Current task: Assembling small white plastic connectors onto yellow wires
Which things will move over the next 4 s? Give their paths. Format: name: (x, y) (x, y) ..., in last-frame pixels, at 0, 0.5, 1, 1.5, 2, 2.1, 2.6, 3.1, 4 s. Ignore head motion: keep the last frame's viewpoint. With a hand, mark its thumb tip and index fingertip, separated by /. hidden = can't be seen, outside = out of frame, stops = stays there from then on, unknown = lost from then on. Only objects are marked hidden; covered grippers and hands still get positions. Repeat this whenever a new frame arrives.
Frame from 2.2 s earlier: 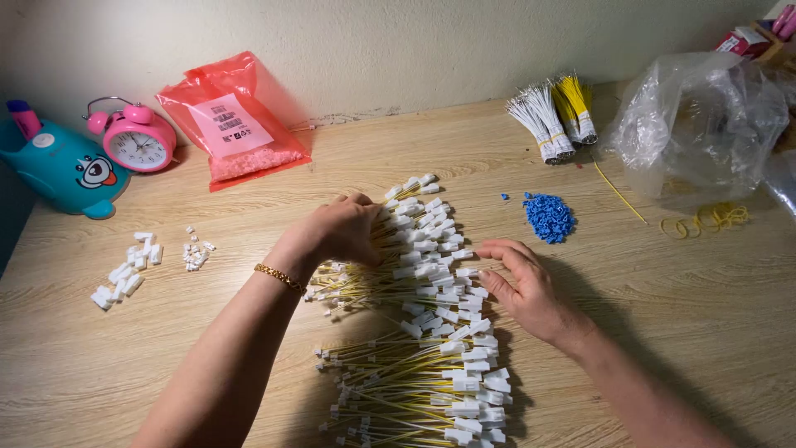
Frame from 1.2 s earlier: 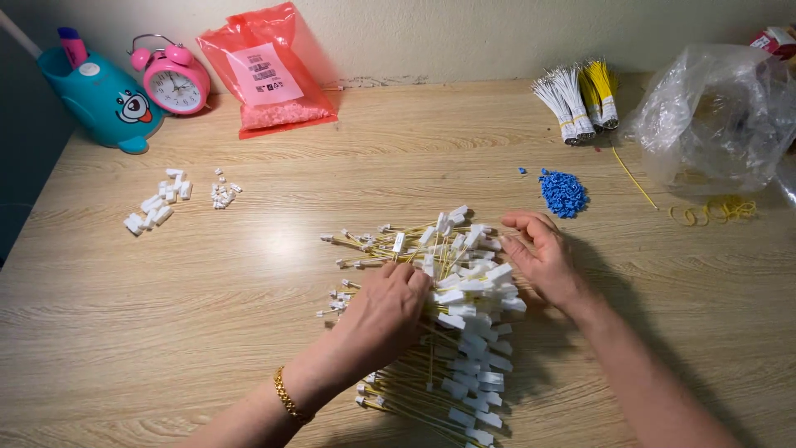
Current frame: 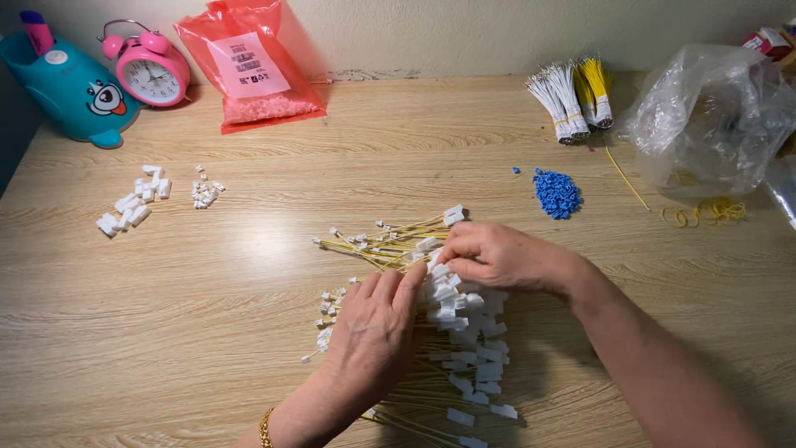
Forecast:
pile of yellow wires with white connectors: (429, 326) (433, 318) (428, 300) (423, 297) (460, 246) stops
crumpled clear plastic bag: (706, 118) (706, 118) (706, 118) (706, 118) (687, 123) (682, 130) (669, 158) (669, 169) (646, 178)
left hand: (411, 318)/(423, 266) (439, 366)/(452, 240) (400, 320)/(424, 245) (393, 305)/(410, 264) (518, 194)/(504, 123) (601, 176)/(552, 106) (581, 178)/(590, 163) (629, 166)/(599, 162) (578, 163)/(578, 163)
right hand: (449, 266)/(440, 268) (456, 213)/(441, 209) (498, 184)/(499, 174) (587, 175)/(582, 163) (592, 169)/(605, 153) (592, 172)/(605, 171) (667, 167)/(671, 157) (658, 161)/(638, 151) (652, 145)/(648, 136)

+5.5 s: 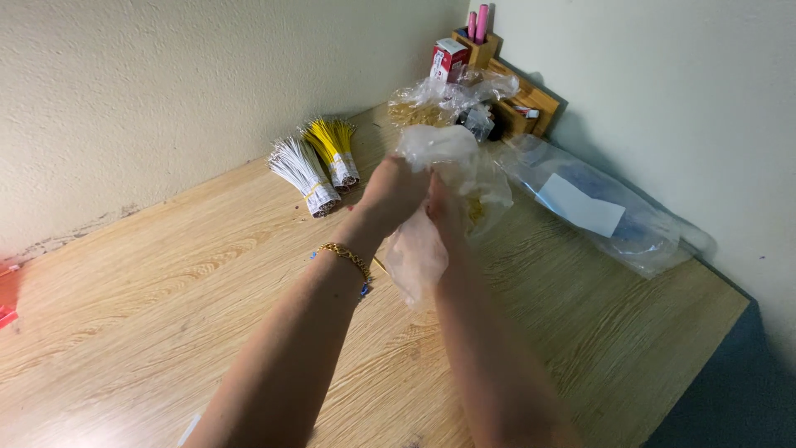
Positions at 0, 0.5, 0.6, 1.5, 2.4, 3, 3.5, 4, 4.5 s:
pile of yellow wires with white connectors: (189, 432) (189, 432) (189, 432) (189, 432) (189, 432) (189, 432) outside outside outside
crumpled clear plastic bag: (442, 205) (426, 182) (424, 182) (413, 186) stops
handful of small red plastic pieces: hidden (429, 171) (428, 168) (349, 226) (279, 300) (205, 376) (209, 373) (216, 358) (203, 346)
left hand: (402, 191)/(406, 191) (374, 201)/(373, 201) (387, 200)/(383, 194) (216, 312)/(206, 261) outside outside outside outside outside
right hand: (430, 169)/(429, 173) (449, 149)/(440, 143) (447, 150)/(437, 143) (365, 183)/(343, 179) (281, 261)/(269, 263) (197, 334)/(195, 311) (175, 351)/(206, 296) (196, 381)/(222, 305) (180, 298)/(181, 278)

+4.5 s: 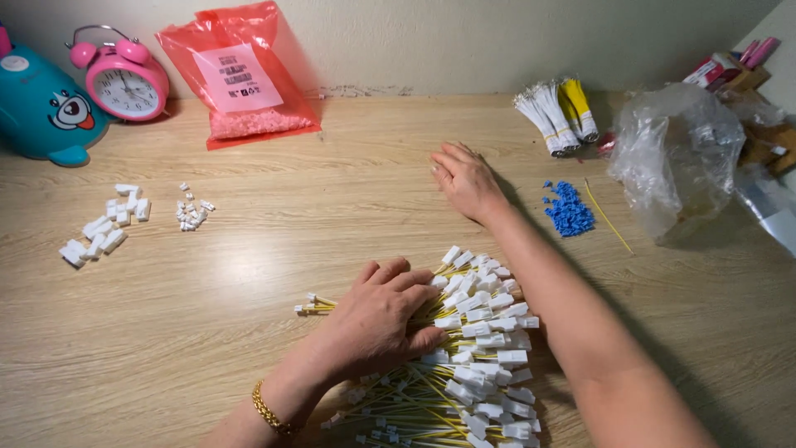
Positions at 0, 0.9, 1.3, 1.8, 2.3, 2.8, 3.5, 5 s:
pile of yellow wires with white connectors: (448, 355) (432, 331) stops
handful of small red plastic pieces: (474, 204) (460, 182) stops
yellow wire with white connectors: hidden hidden hidden (396, 216) (395, 188) (400, 189) stops
left hand: (442, 333)/(436, 297) (374, 254)/(378, 237) (374, 257)/(376, 248) (339, 211)/(354, 204) (359, 190)/(362, 188) (354, 195)/(353, 189) (354, 195)/(354, 190) (358, 196)/(360, 191)
right hand: (432, 170)/(430, 157) (398, 400)/(419, 352) (410, 380)/(424, 379) (424, 224)/(427, 228) (406, 189)/(409, 192) (448, 154)/(439, 144) (480, 209)/(481, 206) (424, 192)/(425, 187)

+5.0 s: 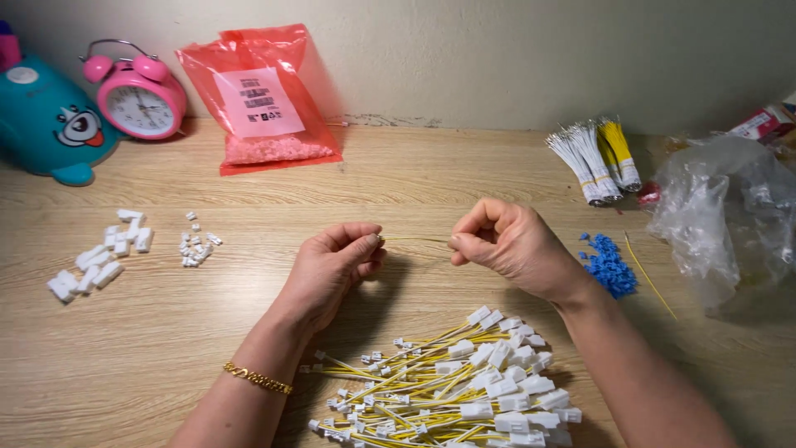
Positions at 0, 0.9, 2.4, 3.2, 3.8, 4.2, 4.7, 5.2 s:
yellow wire with white connectors: (425, 240) (390, 239) (391, 245) (409, 236) (409, 235) stops
left hand: (377, 238)/(379, 231) (377, 237)/(374, 227) (391, 243)/(391, 241) (388, 245)/(385, 248) (387, 244)/(385, 248) (387, 244)/(386, 248) (395, 243)/(393, 243) (397, 244)/(395, 240)
right hand: (452, 243)/(454, 236) (392, 246)/(387, 232) (387, 248)/(386, 233) (385, 251)/(382, 233) (385, 248)/(382, 234) (379, 251)/(377, 239) (394, 236)/(386, 239) (391, 234)/(388, 237)

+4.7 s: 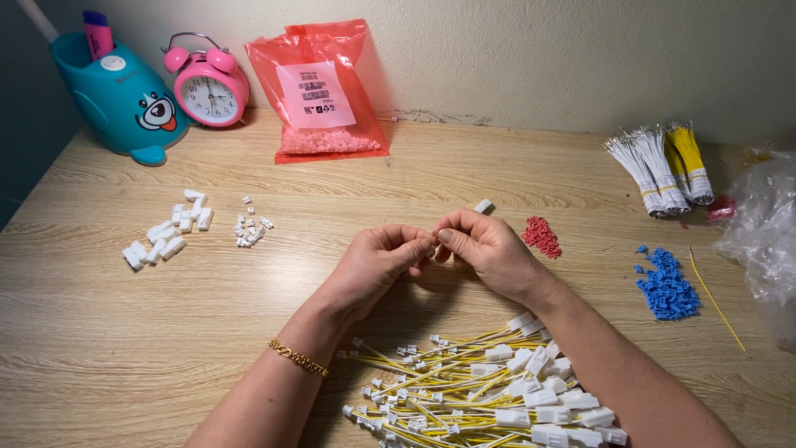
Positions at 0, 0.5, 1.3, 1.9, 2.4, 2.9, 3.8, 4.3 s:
yellow wire with white connectors: (453, 230) (453, 227) (445, 226) (446, 227) (449, 226) (443, 226) (448, 215) (456, 212)
left hand: (439, 240)/(437, 240) (441, 241)/(439, 238) (430, 234)/(431, 237) (429, 235)/(428, 240) (435, 233)/(436, 240) (425, 229)/(429, 236) (424, 235)/(425, 239) (425, 224)/(430, 223)
right hand: (439, 233)/(430, 236) (436, 231)/(432, 234) (431, 234)/(429, 224) (426, 240)/(426, 230) (440, 231)/(433, 235) (431, 235)/(430, 225) (427, 238)/(426, 231) (441, 222)/(443, 211)

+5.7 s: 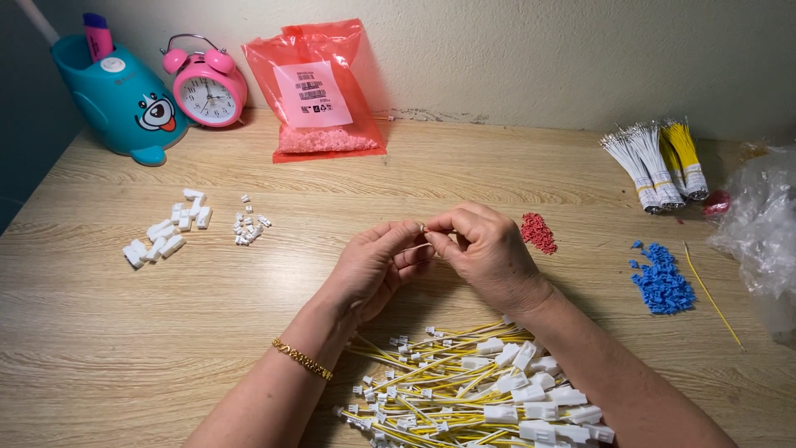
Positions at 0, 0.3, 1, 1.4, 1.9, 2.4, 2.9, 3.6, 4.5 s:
yellow wire with white connectors: (423, 240) (425, 244) (426, 247) (428, 243) (428, 238) (429, 232) (396, 194) stops
yellow wire with white connectors: hidden hidden hidden hidden hidden hidden hidden (440, 334) (425, 257)
left hand: (417, 223)/(421, 229) (420, 227)/(425, 234) (421, 230)/(426, 239) (421, 233)/(424, 240) (421, 232)/(422, 239) (420, 229)/(423, 234) (353, 194)/(332, 185) (377, 208)/(376, 195) (392, 211)/(407, 216)
right hand: (429, 231)/(425, 227) (428, 237)/(422, 232) (431, 238)/(428, 234) (431, 241)/(428, 238) (441, 242)/(431, 231) (433, 237)/(426, 231) (451, 339)/(458, 335) (443, 344)/(457, 334) (436, 268)/(435, 273)

